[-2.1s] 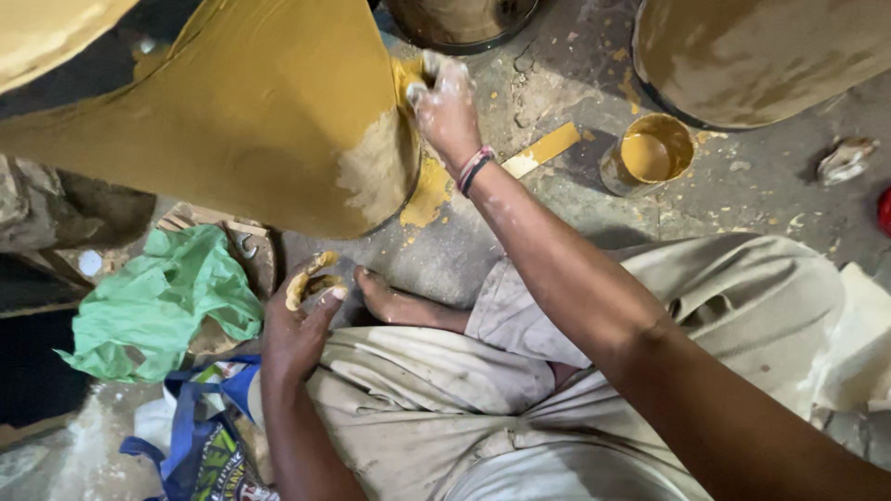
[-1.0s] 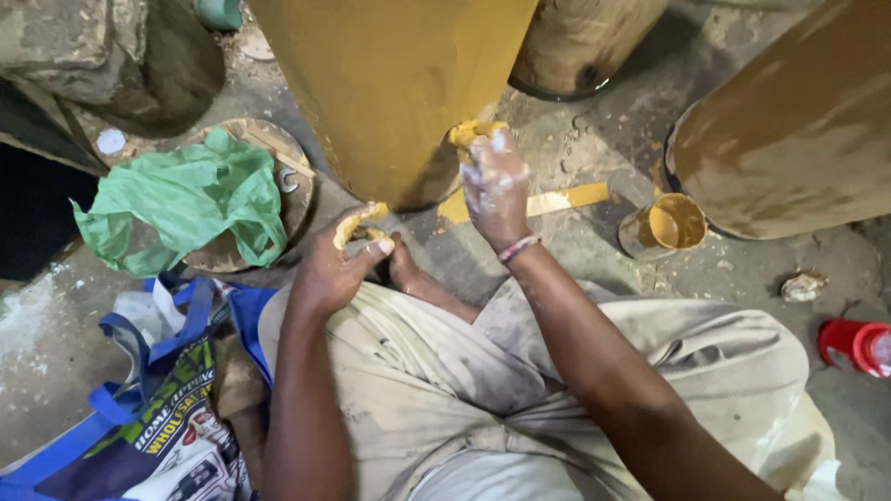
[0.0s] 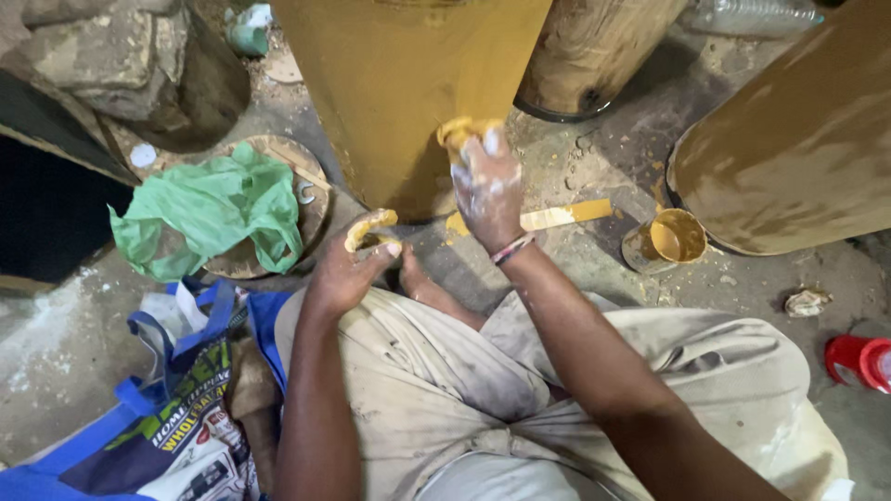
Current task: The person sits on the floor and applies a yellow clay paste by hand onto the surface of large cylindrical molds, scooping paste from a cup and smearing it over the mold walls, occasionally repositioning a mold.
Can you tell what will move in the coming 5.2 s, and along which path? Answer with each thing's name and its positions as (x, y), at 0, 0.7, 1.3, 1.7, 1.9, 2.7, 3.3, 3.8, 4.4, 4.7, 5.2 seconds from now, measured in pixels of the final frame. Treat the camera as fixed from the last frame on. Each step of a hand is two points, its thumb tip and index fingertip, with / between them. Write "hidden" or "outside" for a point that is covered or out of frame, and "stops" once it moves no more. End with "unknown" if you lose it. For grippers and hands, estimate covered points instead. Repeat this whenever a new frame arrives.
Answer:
yellow paste-soaked rag: (466, 135) (511, 129) (450, 180) (492, 158) (507, 132) (485, 158) (438, 174) (498, 155) (437, 186) (530, 163) (473, 169)
left hand: (394, 250)/(388, 218) (386, 260)/(380, 228) (383, 266)/(379, 232) (388, 267)/(381, 232) (386, 267)/(382, 233) (381, 272)/(378, 237) (383, 268)/(381, 234) (387, 265)/(381, 228) (374, 271)/(373, 239) (371, 271)/(366, 239) (367, 272)/(366, 240)
right hand: (469, 169)/(469, 146) (512, 133)/(535, 115) (451, 201)/(465, 178) (492, 166)/(504, 145) (511, 121)/(516, 111) (486, 170)/(508, 150) (425, 196)/(445, 169) (497, 161)/(518, 140) (443, 199)/(457, 184) (540, 166)/(560, 152) (472, 180)/(486, 163)

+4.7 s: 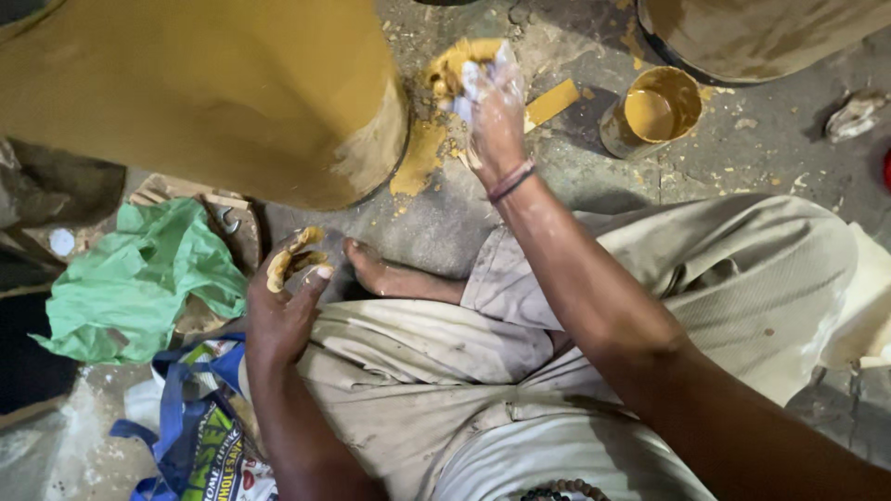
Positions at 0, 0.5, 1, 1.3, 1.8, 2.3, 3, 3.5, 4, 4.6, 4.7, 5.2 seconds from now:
yellow paste-soaked rag: (458, 67) (399, 100) (363, 150) (337, 177) (320, 181) (366, 147) (375, 160) (421, 94) (472, 116) (725, 35) (721, 35) (651, 91)
right hand: (470, 67)/(491, 34) (404, 113)/(412, 85) (365, 178)/(387, 143) (355, 191)/(366, 159) (340, 203)/(339, 178) (375, 145)/(387, 115) (384, 166)/(410, 130) (412, 95)/(410, 80) (486, 121)/(482, 92) (722, 40)/(731, 16) (761, 2)/(737, 3) (673, 90)/(656, 76)

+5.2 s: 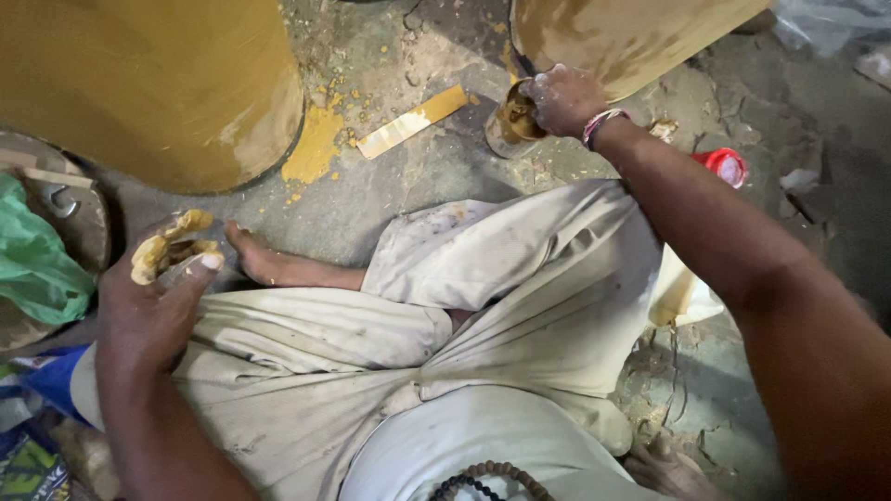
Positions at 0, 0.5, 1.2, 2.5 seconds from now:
yellow paste-soaked rag: (523, 109) (540, 105) (571, 80) (327, 78)
right hand: (539, 108)/(527, 97) (547, 102)/(544, 86) (573, 72)/(576, 64) (343, 77)/(342, 60)

